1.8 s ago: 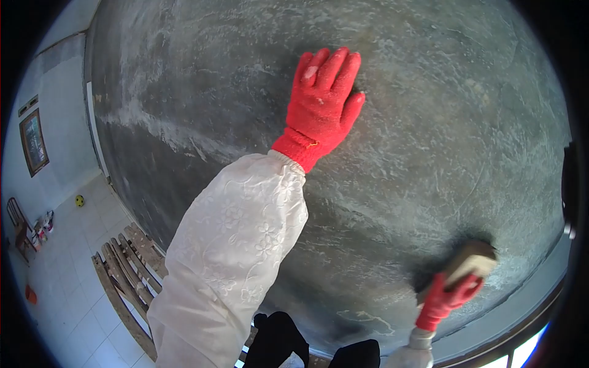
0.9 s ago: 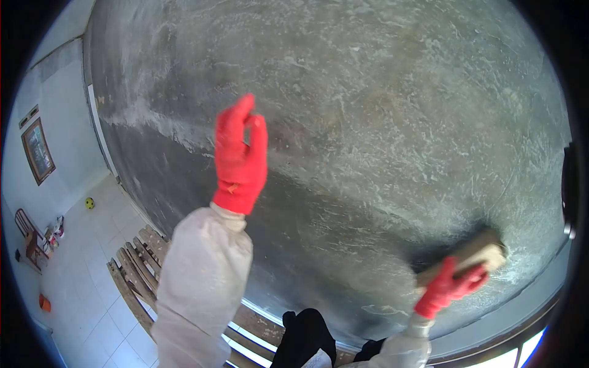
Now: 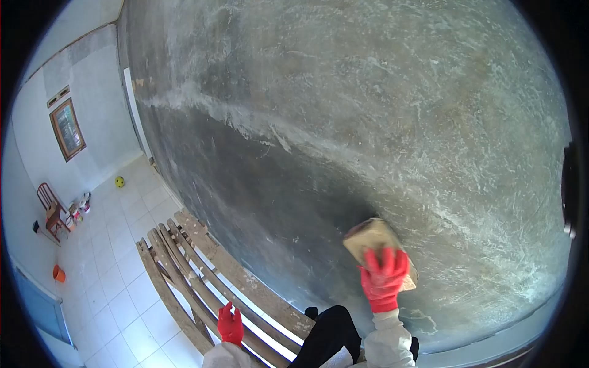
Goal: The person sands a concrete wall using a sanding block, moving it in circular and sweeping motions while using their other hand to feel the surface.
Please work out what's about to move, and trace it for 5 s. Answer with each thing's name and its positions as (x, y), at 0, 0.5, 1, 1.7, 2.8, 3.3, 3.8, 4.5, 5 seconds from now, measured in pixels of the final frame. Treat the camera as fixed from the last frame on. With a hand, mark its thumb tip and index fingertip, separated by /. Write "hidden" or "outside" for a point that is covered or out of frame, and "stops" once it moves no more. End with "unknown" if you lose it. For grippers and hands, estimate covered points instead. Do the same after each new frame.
wooden sanding block: (379, 253) (403, 240) (461, 252) (413, 208) hidden hidden (508, 267) (534, 281) (531, 284)
left hand: (238, 308)/(231, 301) (236, 319)/(230, 310) stops
right hand: (369, 265)/(369, 248) (387, 249)/(402, 232) (454, 243)/(487, 253) (384, 219)/(416, 202) unknown

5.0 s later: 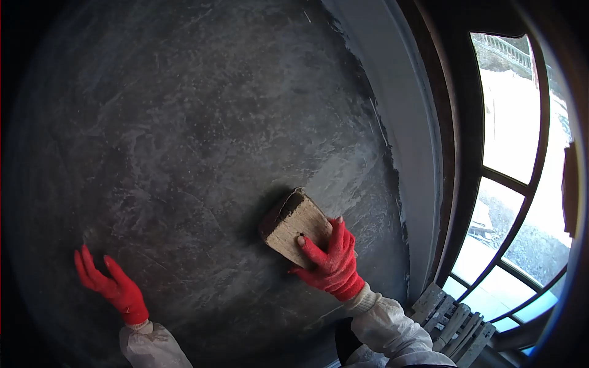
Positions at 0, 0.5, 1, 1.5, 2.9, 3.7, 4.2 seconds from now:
wooden sanding block: (300, 230) (319, 212) (351, 204) (286, 276) (343, 217) (371, 206) (281, 248)
left hand: (103, 255)/(82, 242) (102, 258)/(82, 244) (105, 254)/(83, 242) (110, 251)/(91, 235) (99, 247)/(84, 228) (95, 247)/(81, 230) (100, 248)/(86, 230)
right hand: (297, 268)/(298, 235) (305, 251)/(322, 209) (335, 221)/(364, 185) (291, 283)/(279, 274) (332, 244)/(350, 219) (357, 214)/(388, 190) (287, 271)/(288, 250)

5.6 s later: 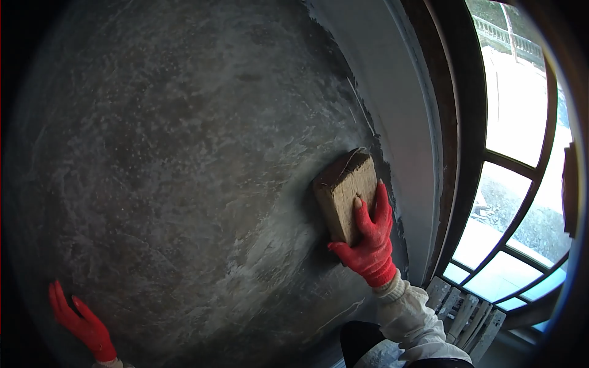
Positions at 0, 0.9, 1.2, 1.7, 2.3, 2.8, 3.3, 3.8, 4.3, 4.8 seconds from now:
wooden sanding block: (349, 198) (219, 334) (320, 238) (259, 311) (291, 278) (258, 302) (200, 260) (223, 82) (232, 54) (292, 275)
right hand: (329, 247)/(348, 201) (224, 347)/(203, 350) (307, 247)/(338, 213) (267, 322)/(255, 315) (295, 291)/(281, 279) (254, 310)/(234, 311) (221, 280)/(189, 266) (194, 116)/(205, 37) (191, 62)/(236, 1) (303, 291)/(297, 278)

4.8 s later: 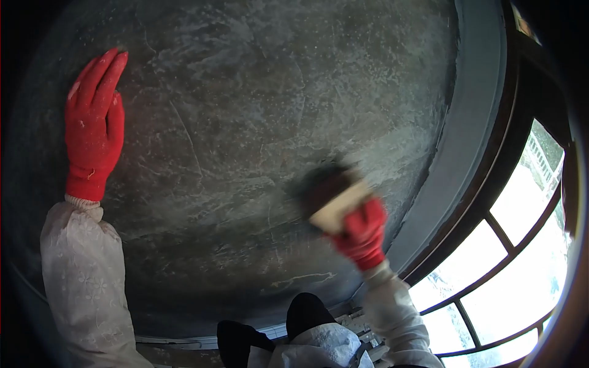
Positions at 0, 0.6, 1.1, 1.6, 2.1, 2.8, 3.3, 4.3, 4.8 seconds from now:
wooden sanding block: (341, 202) (320, 223) (303, 241) (314, 211) (365, 199) (301, 220) (154, 264) (177, 253) (293, 228)
left hand: (109, 86)/(125, 50) (106, 89)/(117, 54) (110, 89)/(122, 53) (116, 112)/(115, 79) (216, 295)/(196, 276) (324, 224)/(309, 203) (187, 239)/(139, 252) (211, 249)/(160, 255) (313, 229)/(321, 211)
right hand: (334, 224)/(351, 205) (315, 242)/(334, 228) (301, 256)/(311, 240) (299, 237)/(317, 220) (359, 200)/(391, 187) (332, 254)/(338, 230) (389, 251)/(386, 240) (398, 259)/(395, 247) (367, 249)/(371, 228)

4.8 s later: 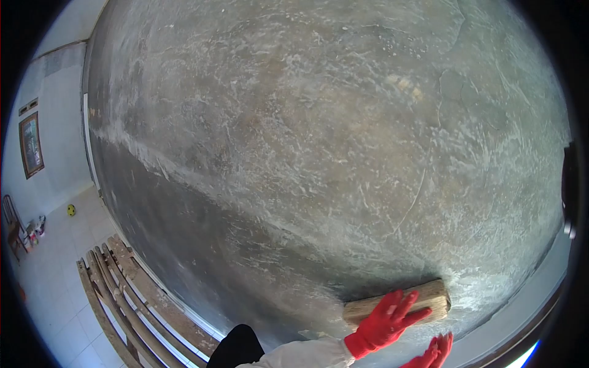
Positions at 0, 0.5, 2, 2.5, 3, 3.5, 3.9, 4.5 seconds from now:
wooden sanding block: (398, 305) (333, 267) (257, 239) (288, 251) (317, 262) (468, 311) (419, 302) (461, 293)
left hand: (408, 314)/(429, 305) (347, 285)/(332, 253) (281, 256)/(261, 218) unknown
right hand: (439, 347)/(447, 335) (418, 344)/(423, 333) (358, 325)/(361, 311) unknown

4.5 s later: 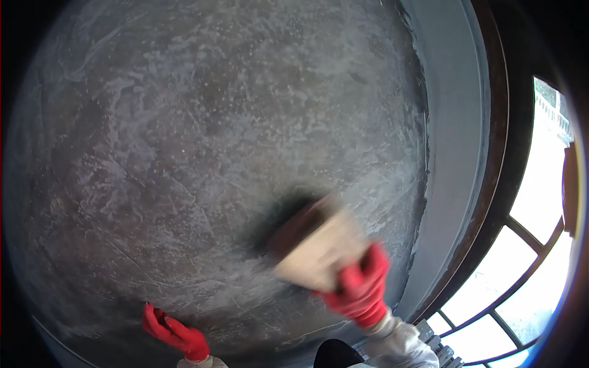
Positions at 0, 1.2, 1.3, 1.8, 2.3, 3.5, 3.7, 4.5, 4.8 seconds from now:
wooden sanding block: (322, 247) (413, 194) (414, 192) (408, 218) (330, 262) (278, 298) (390, 239) (292, 284) (342, 247)
left hand: (166, 317)/(145, 301) (169, 305)/(144, 297) (170, 306)/(144, 297) (171, 308)/(146, 299) (178, 309)/(153, 297) (181, 309)/(163, 295) (182, 310)/(164, 295) (117, 303)/(101, 290) (102, 311)/(90, 301)
right hand: (324, 279)/(342, 254) (382, 228)/(427, 194) (382, 232)/(425, 198) (398, 232)/(430, 211) (325, 284)/(344, 265) (286, 309)/(284, 302) (373, 244)/(417, 229) (283, 308)/(293, 292) (323, 276)/(359, 254)

